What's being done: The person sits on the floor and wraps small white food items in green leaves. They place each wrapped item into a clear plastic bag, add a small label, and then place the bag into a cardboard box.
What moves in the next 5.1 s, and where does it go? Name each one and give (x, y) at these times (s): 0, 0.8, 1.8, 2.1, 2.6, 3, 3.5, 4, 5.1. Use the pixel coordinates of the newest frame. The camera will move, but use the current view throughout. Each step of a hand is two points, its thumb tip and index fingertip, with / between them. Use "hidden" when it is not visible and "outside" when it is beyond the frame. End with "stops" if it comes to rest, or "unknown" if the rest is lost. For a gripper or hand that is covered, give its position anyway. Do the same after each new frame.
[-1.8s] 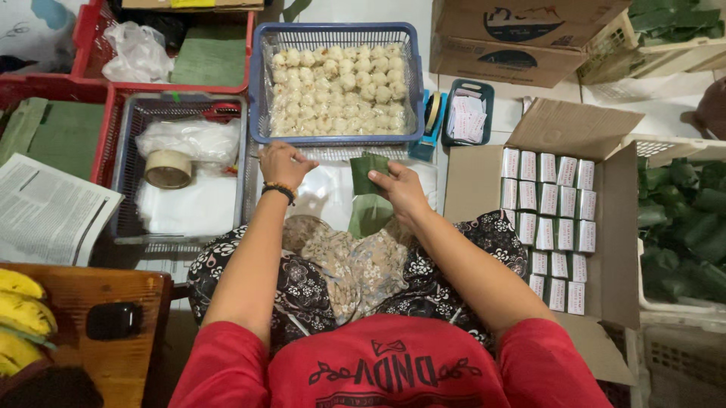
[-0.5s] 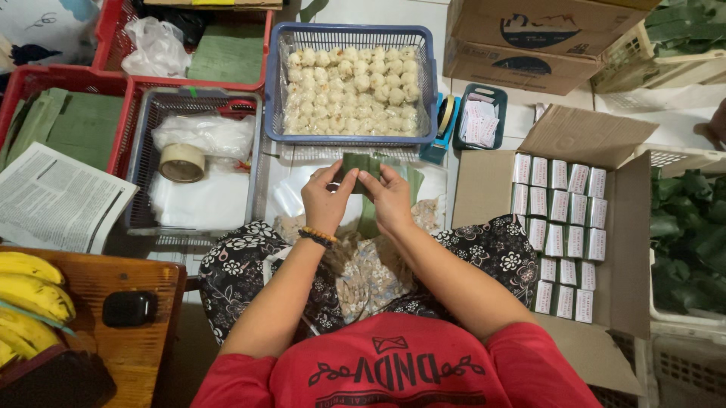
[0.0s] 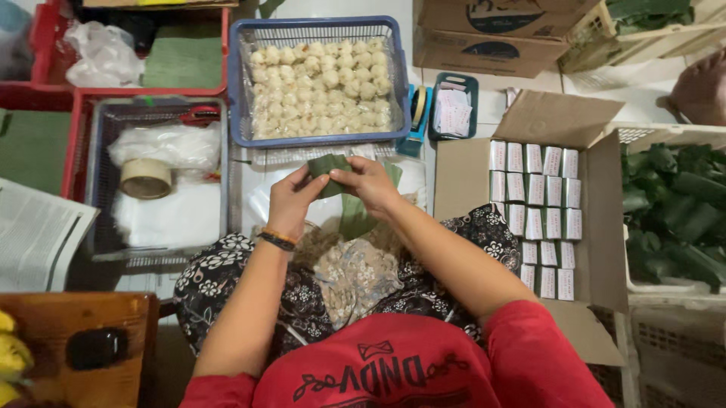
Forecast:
folded green leaf packet: (329, 173) (329, 193) (337, 173) (334, 171) (336, 175) (338, 180) (343, 180) (339, 181) (345, 199)
small clear plastic bag: (329, 173) (331, 193) (337, 173) (334, 171) (336, 175) (341, 176) (343, 180) (339, 181) (345, 199)
left hand: (323, 179)/(321, 165) (328, 195)/(322, 178) (334, 178)/(313, 152) (334, 178)/(312, 152) (341, 184)/(320, 155) (348, 189)/(340, 165) (338, 195)/(333, 168) (339, 195)/(325, 164) (360, 197)/(351, 189)
right hand: (336, 172)/(334, 167) (445, 126)/(460, 123) (351, 169)/(354, 148) (354, 173)/(359, 155) (356, 182)/(353, 173) (355, 191)/(353, 181) (360, 199)/(358, 175) (358, 189)/(358, 173) (367, 170)/(353, 165)

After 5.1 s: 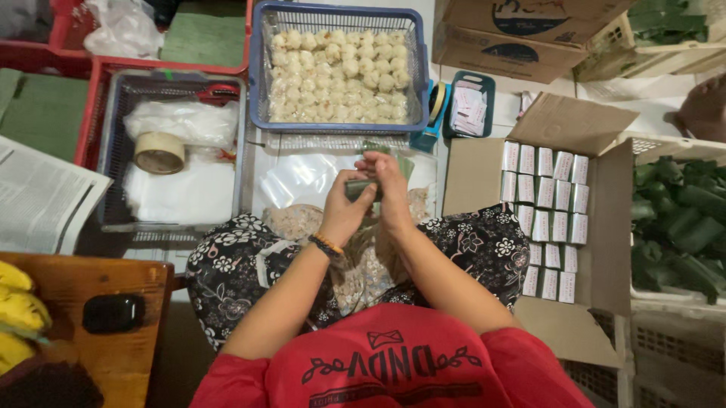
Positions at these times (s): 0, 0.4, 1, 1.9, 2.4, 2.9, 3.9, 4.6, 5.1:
folded green leaf packet: (358, 189) (354, 192) (356, 194) (354, 182) (356, 184) (372, 214) (560, 215) (570, 240) (578, 259)
small printed white label: hidden hidden hidden hidden hidden (372, 211) (561, 213) (572, 239) (579, 259)
small clear plastic bag: (358, 189) (354, 193) (357, 195) (355, 181) (357, 183) (372, 213) (557, 215) hidden hidden
left hand: (373, 189)/(364, 180) (360, 192)/(353, 185) (363, 194)/(355, 186) (360, 184)/(352, 170) (354, 185)/(353, 176) (367, 229)/(372, 198) (382, 262)/(381, 199) (376, 261)/(384, 222) (370, 264)/(378, 238)
right hand: (384, 161)/(369, 156) (443, 112)/(440, 119) (426, 136)/(429, 144) (369, 187)/(369, 189) (364, 190)/(378, 203) (382, 227)/(378, 200) (540, 228)/(558, 234) (563, 262)/(574, 257) (433, 176)/(436, 164)

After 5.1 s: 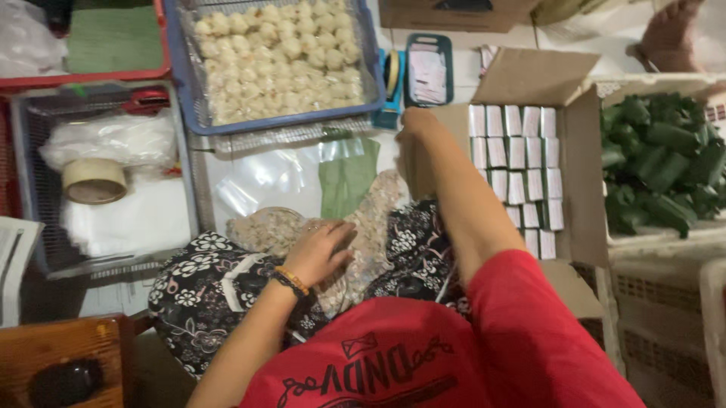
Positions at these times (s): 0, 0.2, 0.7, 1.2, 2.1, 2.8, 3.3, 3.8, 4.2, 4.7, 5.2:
thin translucent plastic sheet: hidden hidden (365, 161) (314, 162) (331, 176) (286, 16) (294, 57) (307, 147) (316, 160) (329, 188) (334, 184)
small white food ball: hidden hidden hidden hidden hidden hidden (297, 60) (294, 132) (310, 166) (321, 177) (334, 189)
left hand: (348, 252)/(352, 225) (345, 251)/(346, 224) (349, 196)/(322, 157) (310, 160)/(269, 121) (259, 144)/(249, 131) (312, 172)/(297, 155) (324, 181)/(317, 161) (274, 151)/(286, 134) (296, 159)/(296, 139) (321, 170)/(332, 163) (327, 173)/(338, 168)
right hand: (400, 148)/(401, 134) (401, 152)/(405, 143) (387, 139)/(390, 133) (334, 161)/(333, 171) (340, 165)/(339, 171) (306, 26)/(290, 1) (294, 73)/(287, 56) (308, 130)/(286, 123) (312, 159)/(314, 126) (336, 179)/(335, 174) (334, 165)/(337, 143)

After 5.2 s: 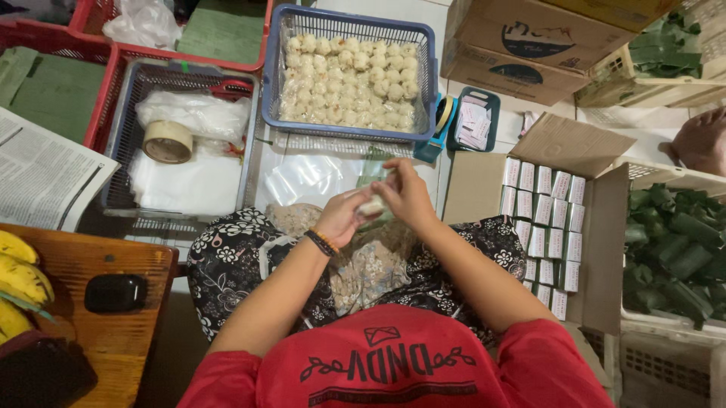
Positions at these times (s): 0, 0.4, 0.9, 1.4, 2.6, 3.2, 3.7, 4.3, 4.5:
thin translucent plastic sheet: (372, 202) (361, 203) (373, 184) (381, 167) (403, 156) (373, 174) (373, 177) (355, 174) (359, 170)
small white food ball: (371, 206) (358, 205) (361, 193) (384, 171) (405, 161) (372, 178) (372, 183) (356, 172) (361, 170)
green banana leaf wrapper: (377, 216) (377, 216) (377, 216) (377, 216) (373, 187) (371, 180) (371, 183) (358, 178) (360, 176)
left hand: (368, 191)/(378, 190) (353, 189)/(367, 177) (370, 205)/(352, 160) (367, 156)/(377, 155) (368, 169)/(361, 177) (365, 170)/(372, 161) (365, 168)/(373, 166) (356, 166)/(360, 162) (358, 170)/(361, 169)
right hand: (378, 184)/(386, 166) (366, 212)/(362, 196) (377, 195)/(387, 171) (386, 181)/(392, 162) (406, 169)/(407, 157) (379, 179)/(378, 172) (377, 180)/(377, 174) (383, 207)/(361, 186) (370, 195)/(369, 186)

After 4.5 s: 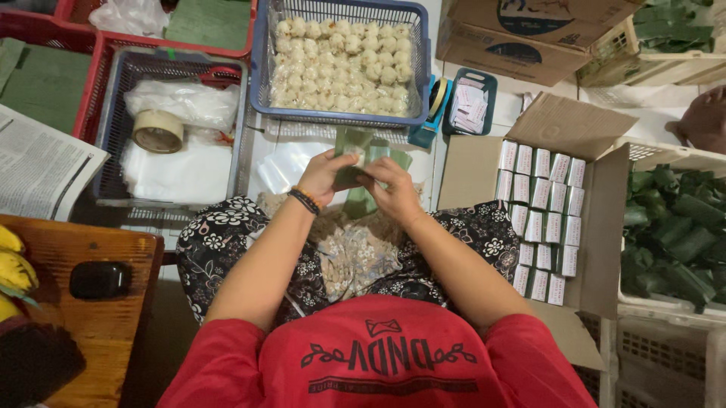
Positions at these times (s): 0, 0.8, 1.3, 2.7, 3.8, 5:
green banana leaf wrapper: (352, 162) (355, 169) (356, 173) (383, 160) (353, 155) (343, 157)
left hand: (352, 156)/(355, 155) (347, 165)/(353, 166) (343, 160)/(354, 164) (321, 150)/(327, 151) (328, 133)/(324, 142) (316, 133)/(314, 125)
right hand: (363, 182)/(362, 172) (355, 195)/(356, 170) (356, 185)/(359, 172) (395, 162)/(397, 154) (359, 153)/(360, 150) (349, 152)/(351, 148)

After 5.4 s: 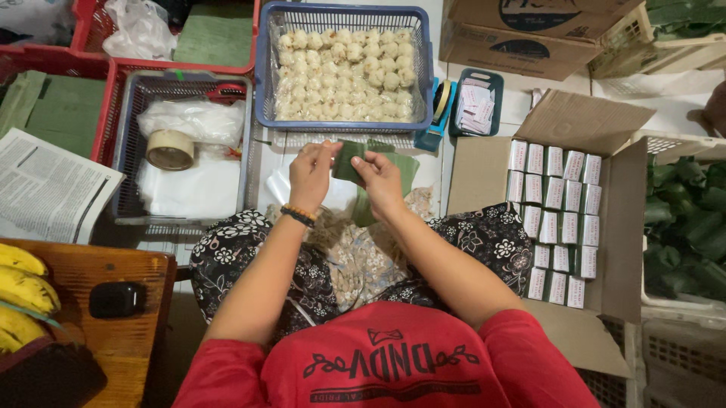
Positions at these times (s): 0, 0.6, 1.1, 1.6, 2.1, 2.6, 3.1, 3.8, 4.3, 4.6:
green banana leaf wrapper: (349, 162) (349, 165) (345, 167) (340, 185) (348, 195) (345, 194) (357, 172) (353, 179) stops
small printed white label: hidden hidden hidden hidden hidden hidden (372, 140) (376, 167) (364, 177) (364, 181)
left hand: (328, 146)/(338, 146) (346, 169)/(335, 149) (345, 171)/(335, 152) (338, 185)/(328, 170) (347, 196)/(339, 179) (344, 193)/(335, 179) (355, 173)/(340, 156) (351, 181)/(333, 162) (354, 182)/(333, 161) (356, 185)/(336, 162)
right hand: (357, 159)/(358, 153) (358, 166)/(358, 162) (357, 170)/(354, 161) (444, 98)/(443, 94) (483, 125)/(497, 116) (495, 120)/(495, 112) (391, 152)/(391, 136) (383, 177)/(381, 169) (367, 195)/(374, 175) (378, 185)/(378, 175)

